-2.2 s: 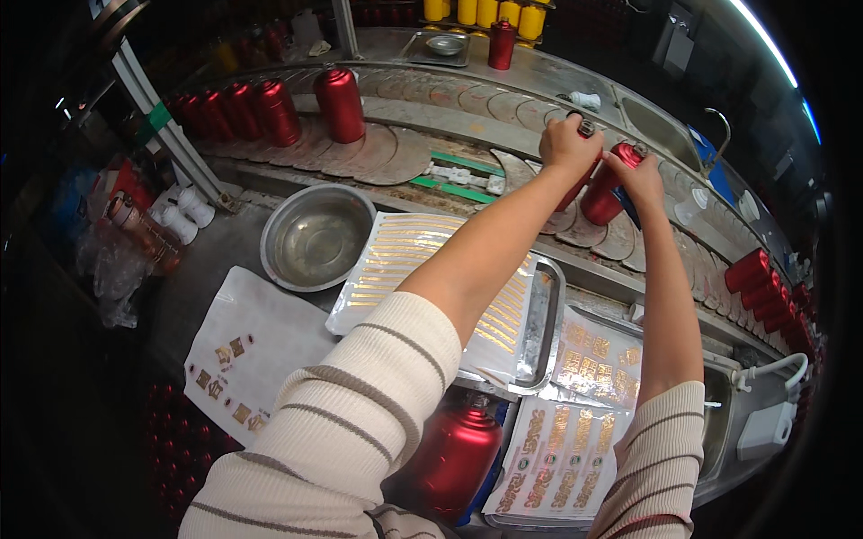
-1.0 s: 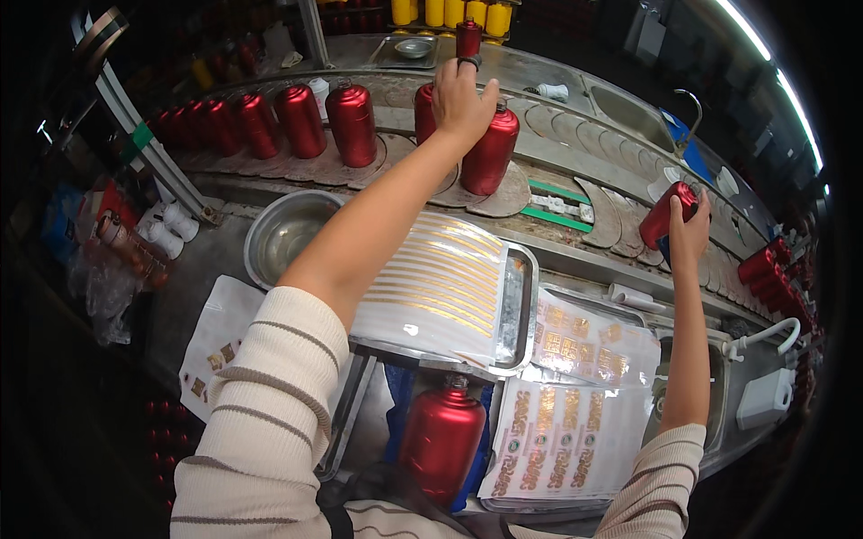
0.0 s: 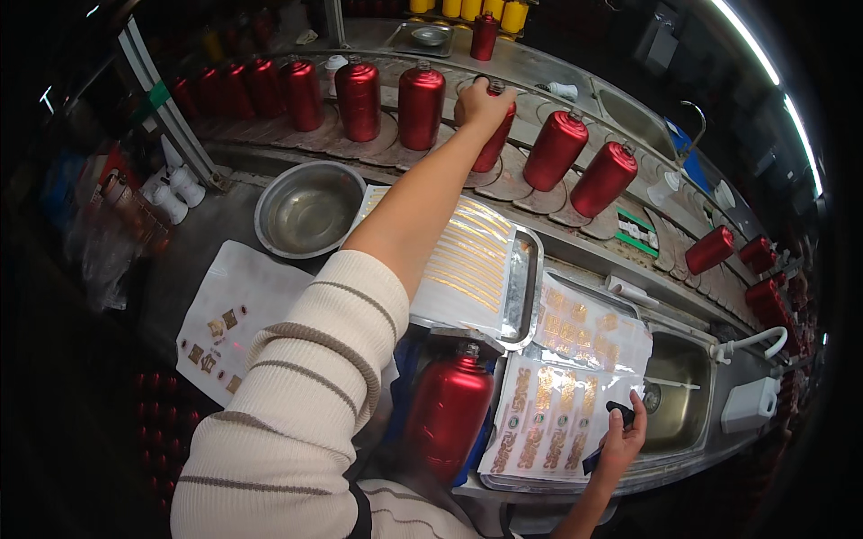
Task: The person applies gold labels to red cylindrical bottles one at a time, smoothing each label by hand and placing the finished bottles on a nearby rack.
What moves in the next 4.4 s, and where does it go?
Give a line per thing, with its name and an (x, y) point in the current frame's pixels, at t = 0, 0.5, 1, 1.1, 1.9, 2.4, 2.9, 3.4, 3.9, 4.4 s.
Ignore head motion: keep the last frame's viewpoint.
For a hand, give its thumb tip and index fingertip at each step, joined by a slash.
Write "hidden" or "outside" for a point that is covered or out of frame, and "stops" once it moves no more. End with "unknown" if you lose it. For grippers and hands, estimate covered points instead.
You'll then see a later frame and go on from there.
red metallic bottle: (491, 132) (540, 150) (583, 171) (580, 175) (369, 352) (446, 417) (447, 420) (449, 422) (458, 408) (454, 413)
red metallic bottle: (448, 415) (448, 415) (448, 415) (448, 415) (463, 425) (532, 462) (456, 487) (175, 249) (178, 241) (173, 253)
small dark blue scraper: (592, 462) (572, 470) (560, 477) (553, 475) (513, 467) (560, 512) (501, 534) (491, 511) (482, 491) (475, 474)
left hand: (515, 92)/(489, 94) (573, 135)/(541, 116) (611, 175)/(586, 129) (610, 168)/(579, 118) (341, 293)/(372, 299) (482, 377)/(454, 356) (481, 510)/(462, 420) (185, 213)/(147, 205) (177, 207)/(138, 218) (350, 254)/(321, 247)
right hand: (612, 417)/(630, 394) (589, 421)/(604, 399) (576, 430)/(591, 408) (566, 426)/(580, 402) (474, 435)/(465, 401) (569, 482)/(547, 428) (466, 522)/(458, 425) (460, 471)/(505, 404) (452, 470)/(501, 409) (454, 475)/(492, 416)

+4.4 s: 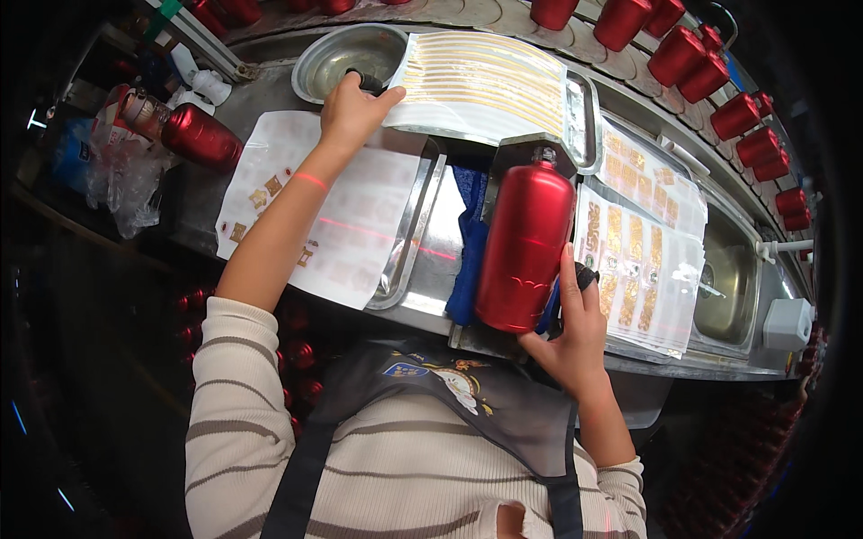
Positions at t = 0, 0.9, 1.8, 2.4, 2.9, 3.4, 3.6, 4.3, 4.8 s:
thin gold label strip: hidden (635, 146) (517, 321) (516, 321) (511, 316) (508, 313) (498, 323) stops
small dark blue scraper: (552, 318) (679, 243) (550, 387) (548, 385) (546, 379) (543, 375) hidden hidden hidden
left hand: (397, 97)/(364, 95) (622, 112)/(622, 62) (488, 309)/(488, 268) (488, 308)/(488, 267) (480, 302)/(479, 263) (455, 310)/(457, 274) (423, 340)/(495, 284) (465, 405)/(508, 308) (458, 291)/(452, 238)
right hand: (527, 324)/(568, 243) (660, 183)/(641, 165) (543, 329)/(548, 335) (545, 323)/(550, 331) (544, 318)/(548, 327) (551, 313)/(557, 313) (536, 336)/(544, 320) (484, 344)/(492, 329) (552, 323)/(561, 306)

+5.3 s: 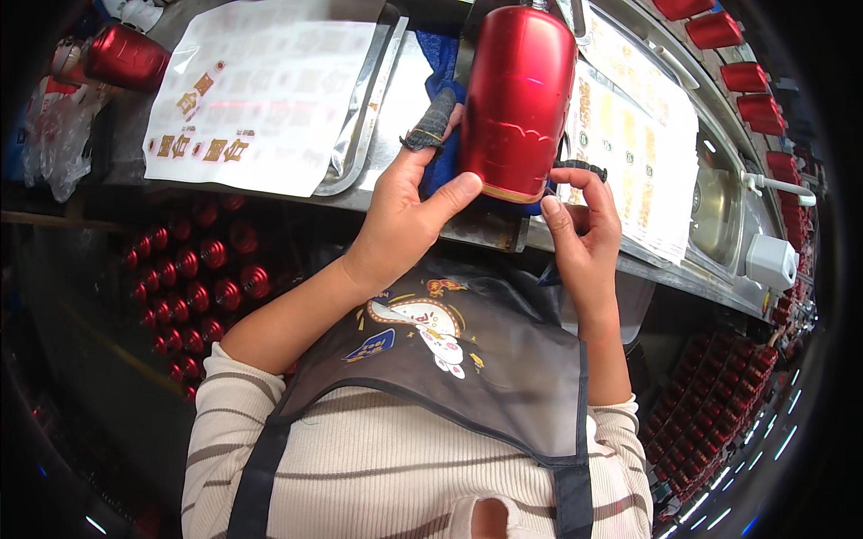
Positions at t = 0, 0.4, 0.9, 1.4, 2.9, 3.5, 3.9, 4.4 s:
small dark blue scraper: (547, 274) (579, 296) (577, 286) (563, 278) (572, 281) (577, 296) (572, 282) (564, 289)
left hand: (478, 175)/(464, 113) (461, 233)/(447, 206) (450, 231)/(427, 217) (492, 214)/(518, 197) (475, 213)/(512, 193) (447, 224)/(443, 176) (483, 216)/(487, 202) (440, 222)/(436, 170)
right hand: (543, 197)/(551, 180) (567, 229)/(574, 230) (567, 210)/(571, 214) (550, 204)/(553, 206) (552, 210)/(554, 212) (562, 217)/(563, 222) (557, 207)/(556, 211) (547, 210)/(549, 214)

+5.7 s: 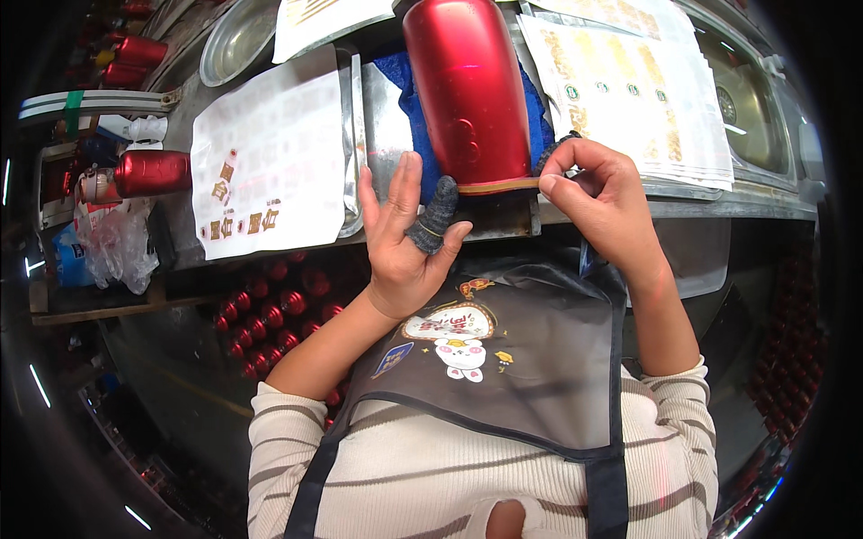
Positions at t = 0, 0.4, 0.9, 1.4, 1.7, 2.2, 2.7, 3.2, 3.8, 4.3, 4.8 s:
red metallic bottle: (467, 92) (469, 86) (465, 96) (466, 91) (465, 88) (465, 95) (464, 93) (463, 88) (460, 93) (456, 94) (445, 93)
thin gold label strip: (496, 185) (507, 180) (486, 187) (479, 185) (491, 183) (482, 185) stops
small dark blue scraper: (585, 256) (587, 252) (574, 260) (580, 254) (577, 245) (562, 246) (547, 247) (533, 248) (518, 252) (505, 256) (504, 250)
left hand: (464, 226)/(444, 190) (498, 199)/(521, 164) (461, 231)/(442, 183) (470, 215)/(479, 178) (492, 195)/(508, 163) (460, 232)/(438, 187) (461, 229)/(442, 172) (477, 198)/(488, 158) (460, 231)/(441, 190) (453, 221)/(444, 173) (454, 211)/(464, 185)
right hand: (544, 180)/(548, 188) (546, 176)/(547, 175) (531, 182)/(539, 184) (537, 175)/(540, 180) (536, 170)/(540, 173) (487, 193)/(531, 142) (492, 179)/(525, 142) (530, 173)/(526, 145) (465, 187)/(510, 136) (494, 178)/(508, 141) (509, 167)/(500, 142)

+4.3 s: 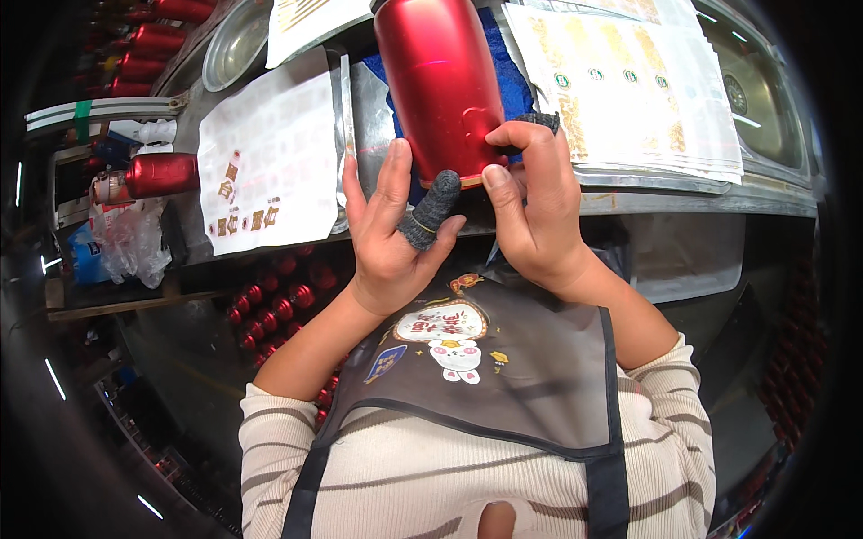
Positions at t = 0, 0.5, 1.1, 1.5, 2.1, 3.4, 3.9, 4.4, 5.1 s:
red metallic bottle: (441, 89) (431, 88) (446, 83) (457, 81) (466, 81) (477, 95) stops
gold Chinese character label: hidden hidden hidden hidden hidden outside (584, 7) (448, 75) (464, 70)
small dark blue scraper: (494, 253) (496, 247) hidden hidden hidden (678, 13) (734, 80) (557, 64) (559, 182)
left hand: (446, 217)/(433, 169) (447, 207)/(453, 181) (466, 180)/(399, 98) (482, 172)/(446, 95) (480, 189)/(406, 97) (498, 204)/(406, 100) (496, 196)/(406, 94) (441, 103)/(416, 74) (446, 96)/(418, 65)
right hand: (482, 173)/(495, 135) (499, 161)/(490, 135) (509, 218)/(498, 194) (511, 221)/(483, 203) (530, 227)/(507, 206) outside outside (432, 34)/(413, 19) (483, 86)/(518, 34)

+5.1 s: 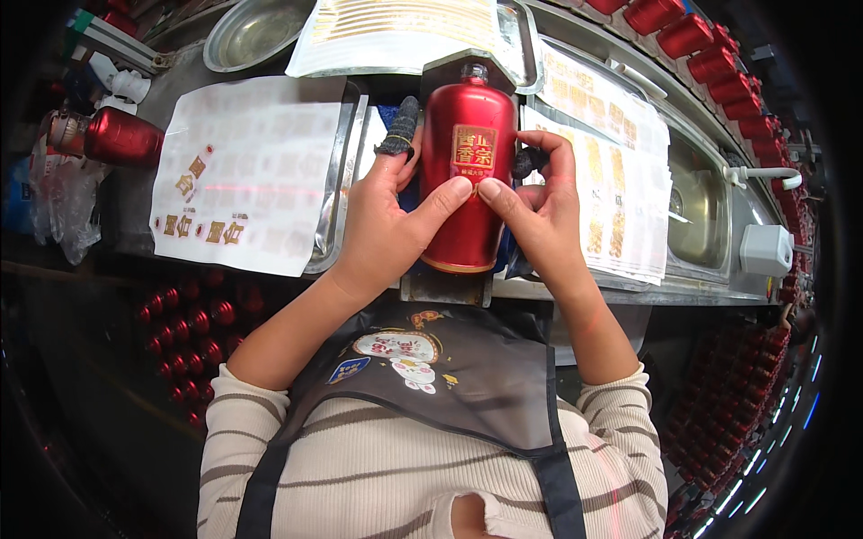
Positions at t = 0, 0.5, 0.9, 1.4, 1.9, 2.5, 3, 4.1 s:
small dark blue scraper: (518, 261) (514, 257) (517, 256) (518, 269) (512, 267) (509, 271) (507, 266) (490, 115)
left hand: (460, 179)/(433, 136) (468, 164)/(443, 143) (461, 154)/(444, 141) (464, 173)/(440, 149) (467, 176)/(444, 158) (464, 175)/(447, 148) (465, 173)/(446, 149) (419, 182)/(440, 144)
right hand: (487, 179)/(520, 138) (485, 164)/(522, 135) (496, 161)/(519, 131) (492, 183)/(520, 135) (488, 183)/(520, 133) (485, 185)/(520, 132) (483, 181)/(520, 136) (455, 155)/(463, 147)

